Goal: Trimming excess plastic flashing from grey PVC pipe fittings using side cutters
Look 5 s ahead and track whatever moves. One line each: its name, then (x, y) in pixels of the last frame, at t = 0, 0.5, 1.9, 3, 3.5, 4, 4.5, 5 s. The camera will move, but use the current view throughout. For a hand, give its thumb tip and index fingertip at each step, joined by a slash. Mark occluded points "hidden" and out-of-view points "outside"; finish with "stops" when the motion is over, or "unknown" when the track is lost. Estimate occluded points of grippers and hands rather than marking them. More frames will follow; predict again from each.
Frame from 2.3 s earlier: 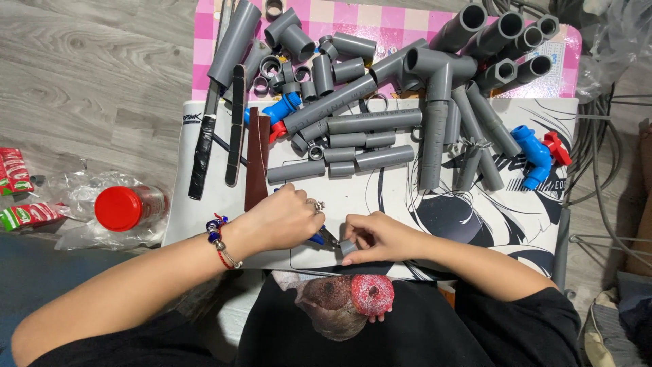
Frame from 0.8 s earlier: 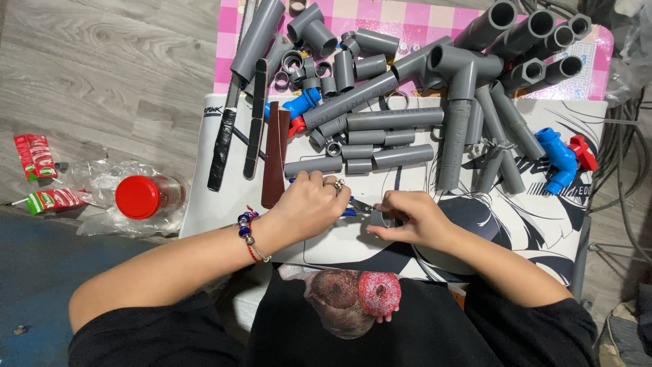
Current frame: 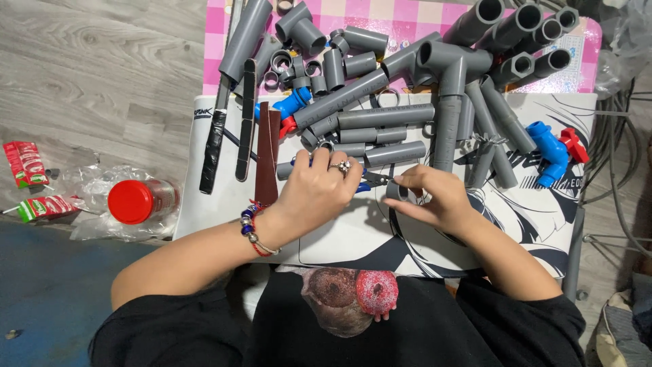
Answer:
blue-handled side cutters: (367, 181) (365, 190) (380, 186) (350, 213) (344, 217) (350, 199) (380, 177) (390, 170)
short grey PVC ring: (398, 191) (396, 193) (411, 186) hidden hidden hidden (431, 187) (429, 182)
slim grey PVC pipe: (295, 169) (295, 169) (295, 169) (295, 169) (295, 169) (308, 148) (312, 152) (312, 152)
left hand: (346, 160)/(345, 162) (349, 161)/(347, 165) (360, 165)/(365, 167) (337, 209)/(335, 188) (335, 195)/(330, 196) (338, 205)/(343, 177) (395, 193)/(402, 166) (396, 192)/(399, 163)
right hand: (389, 196)/(396, 180) (399, 195)/(392, 186) (401, 182)/(412, 177) (367, 213)/(370, 216) (363, 214)/(367, 221) (395, 178)/(393, 194) (433, 189)/(423, 174) (444, 170)/(435, 180)

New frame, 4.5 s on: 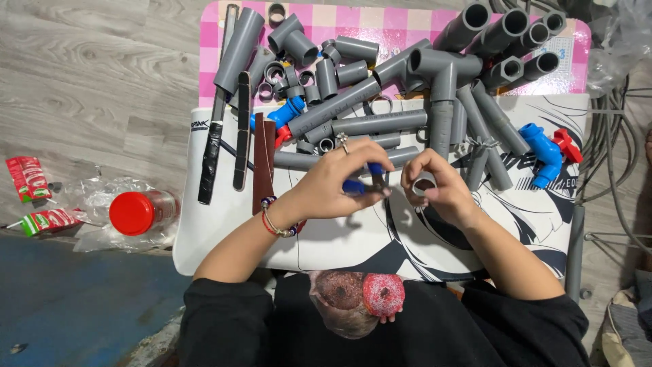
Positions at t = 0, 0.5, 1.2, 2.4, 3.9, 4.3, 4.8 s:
blue-handled side cutters: (371, 180) (382, 174) (388, 203) hidden (423, 196) (427, 186) (434, 182)
short grey PVC ring: (423, 189) (421, 184) (418, 177) (388, 184) stops
left hand: (386, 196)/(392, 169) (388, 194)/(391, 166) (404, 198)/(401, 155) (379, 174)/(392, 167) (381, 171)/(390, 153) (384, 171)/(388, 162) (384, 175)/(392, 155)
right hand: (424, 190)/(414, 176) (435, 171)/(427, 182) (413, 185)/(426, 164) (371, 236)/(383, 220) (409, 207)/(406, 169) (416, 197)/(413, 155) (416, 189)/(430, 153)

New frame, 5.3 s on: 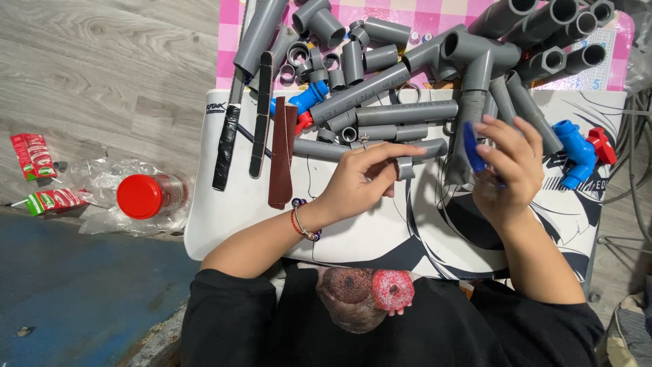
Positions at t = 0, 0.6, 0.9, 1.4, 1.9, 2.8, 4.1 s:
blue-handled side cutters: (475, 155) (491, 167) (485, 153) (476, 179) (425, 203) (384, 205) (430, 199)
short grey PVC ring: (404, 168) (405, 157) (404, 157) (414, 159) (413, 158) (397, 147) (412, 163)
left hand: (392, 173)/(420, 155) (406, 175)/(409, 149) (407, 169)/(407, 162) (408, 170)/(421, 161) (409, 170)/(419, 167) (397, 153)/(404, 130) (417, 176)/(417, 145)
right hand: (474, 155)/(479, 147) (479, 174)/(496, 182) (479, 180)/(494, 181) (464, 196)/(476, 171) (401, 208)/(421, 187) (383, 209)/(389, 184) (422, 221)/(401, 187)

